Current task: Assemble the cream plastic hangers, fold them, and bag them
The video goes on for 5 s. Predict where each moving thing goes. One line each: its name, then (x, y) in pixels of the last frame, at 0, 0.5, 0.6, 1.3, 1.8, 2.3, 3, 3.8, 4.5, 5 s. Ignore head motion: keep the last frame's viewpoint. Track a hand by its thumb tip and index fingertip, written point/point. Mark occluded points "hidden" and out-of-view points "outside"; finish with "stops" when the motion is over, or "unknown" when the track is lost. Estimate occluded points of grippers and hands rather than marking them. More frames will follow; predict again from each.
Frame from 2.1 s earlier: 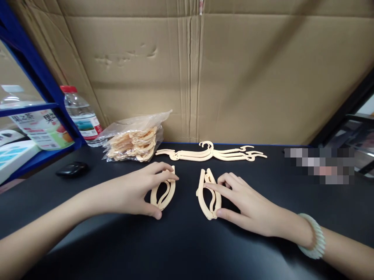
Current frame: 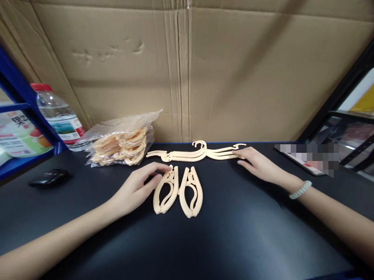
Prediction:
cream folding plastic hanger: (205, 154) (205, 150) (207, 147) (200, 152) (199, 156) (203, 156) (194, 152) (207, 195) stops
left hand: (164, 175)/(171, 172) (159, 171)/(164, 170) (159, 171)/(162, 169) (167, 180)/(160, 154) (166, 176)/(168, 167) (165, 174)/(166, 166) (162, 169)/(162, 162) (173, 182)/(166, 187) (180, 191)/(178, 185) (181, 189)/(180, 186)
right hand: (237, 161)/(230, 155) (237, 159)/(236, 160) (240, 156)/(239, 156) (237, 165)/(238, 167) (238, 165)/(237, 164) (248, 158)/(241, 155) (237, 162)/(234, 149) (230, 175)/(231, 170) (220, 214)/(200, 188) (222, 221)/(201, 188)

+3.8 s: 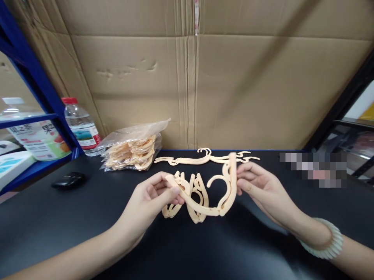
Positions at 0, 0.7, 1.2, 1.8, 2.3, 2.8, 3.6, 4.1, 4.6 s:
cream folding plastic hanger: (174, 199) (174, 199) (174, 199) (174, 199) (174, 199) (174, 199) (178, 190) stops
cream folding plastic hanger: (215, 199) (210, 200) (212, 200) (206, 214) (208, 222) (226, 193) (218, 193) stops
left hand: (183, 186)/(177, 191) (190, 194)/(187, 189) (191, 193)/(190, 190) (198, 200)/(195, 193) (200, 206)/(197, 196) (195, 218)/(200, 197) (200, 242)/(206, 197) (185, 199)/(191, 183) (176, 179)/(180, 175)
right hand: (236, 181)/(237, 177) (227, 218)/(208, 192) (229, 224)/(209, 192) (232, 229)/(209, 197) (233, 243)/(204, 207) (229, 190)/(219, 180) (221, 246)/(209, 194) (229, 194)/(223, 169) (237, 171)/(232, 159)

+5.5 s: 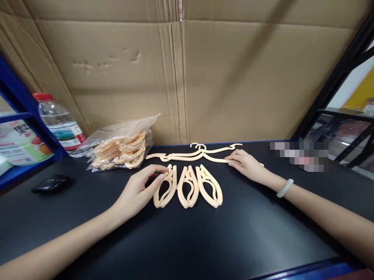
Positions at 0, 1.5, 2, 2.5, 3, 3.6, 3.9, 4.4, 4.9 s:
cream folding plastic hanger: (203, 155) (206, 139) (193, 153) (191, 154) (191, 156) (189, 155) (191, 155) (190, 154) (205, 180)
left hand: (166, 174)/(170, 172) (163, 169)/(159, 162) (172, 183)/(170, 163) (170, 178)/(169, 166) (167, 175)/(165, 166) (168, 175)/(166, 167) (168, 175)/(166, 167) (165, 174)/(164, 165) (168, 176)/(162, 161)
right hand: (229, 162)/(225, 162) (237, 155)/(235, 154) (230, 163)/(229, 164) (228, 166)/(221, 162) (228, 167)/(227, 164) (232, 164)/(227, 161) (234, 163)/(223, 158) (228, 166)/(225, 156) (236, 154)/(239, 158)

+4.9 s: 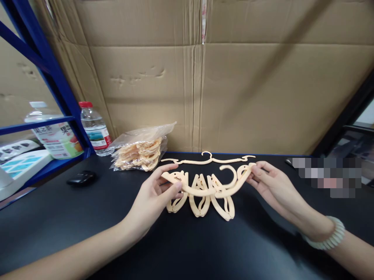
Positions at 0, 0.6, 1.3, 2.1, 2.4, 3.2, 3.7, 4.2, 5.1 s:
cream folding plastic hanger: (219, 189) (208, 204) (208, 205) (244, 188) (246, 202) stops
cream folding plastic hanger: (211, 159) (211, 159) (211, 159) (211, 159) (211, 159) (211, 159) (225, 151) (230, 145) (215, 160)
left hand: (186, 182)/(178, 166) (196, 195)/(194, 189) (199, 198)/(197, 195) (189, 199)/(197, 191) (188, 198)/(195, 190) (184, 185)/(185, 183) (182, 185)/(184, 181) (182, 179)/(177, 167) (185, 186)/(184, 164)
right hand: (252, 166)/(254, 170) (237, 225)/(215, 204) (241, 252)/(213, 207) (241, 181)/(243, 188) (241, 188)/(250, 193) (241, 170)/(236, 166) (248, 166)/(249, 169) (255, 161)/(258, 164) (245, 172)/(246, 175)

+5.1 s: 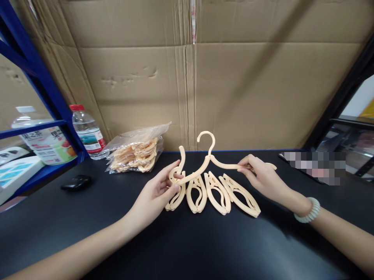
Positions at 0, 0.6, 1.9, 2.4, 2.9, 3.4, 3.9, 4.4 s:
cream folding plastic hanger: (209, 157) (209, 163) (213, 204) (205, 210) (206, 207) (204, 204) (214, 202) (261, 182)
left hand: (181, 184)/(180, 162) (176, 176)/(180, 175) (185, 179)/(178, 187) (192, 190)/(191, 194) (199, 203)/(203, 194) (196, 198)/(197, 192) (197, 202)/(198, 184) (187, 195)/(191, 183)
right hand: (239, 167)/(240, 169) (243, 164)/(239, 161) (237, 173)/(233, 160) (225, 217)/(209, 218) (226, 235)/(202, 206) (228, 234)/(203, 209) (231, 218)/(208, 199) (251, 180)/(263, 186)

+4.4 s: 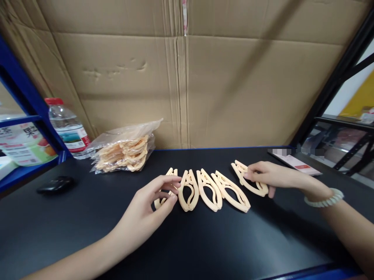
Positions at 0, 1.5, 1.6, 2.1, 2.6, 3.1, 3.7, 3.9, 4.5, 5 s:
cream folding plastic hanger: (167, 189) (168, 157) stops
cream folding plastic hanger: (188, 191) (184, 157) (184, 157) (182, 159) stops
cream folding plastic hanger: (209, 191) (199, 158) stops
cream folding plastic hanger: (231, 192) (213, 158) (213, 157) (213, 160) stops
cream folding plastic hanger: (251, 179) (227, 157) (227, 156) (227, 157) (227, 158) (227, 159) (227, 159) (225, 157) (237, 169) (281, 203)
clear empty plastic bag: (126, 135) (126, 135) (126, 135) (126, 135) (121, 136) (206, 178) (216, 212) (216, 210) (209, 211) (207, 209)
left hand: (178, 194)/(182, 182) (187, 175)/(189, 160) (187, 174)/(189, 159) (171, 168)/(183, 158) (138, 140)/(145, 138) (171, 195)/(179, 201) (195, 224)/(205, 208) (196, 232)/(207, 207) (193, 234)/(208, 235) (184, 230)/(212, 216)
right hand: (242, 177)/(253, 182) (202, 171)/(199, 158) (202, 170)/(198, 158) (206, 167)/(204, 156) (210, 167)/(210, 167) (232, 146)/(223, 150) (206, 187)/(197, 169) (224, 156)/(213, 147) (249, 171)/(238, 168) (308, 220)/(298, 214)

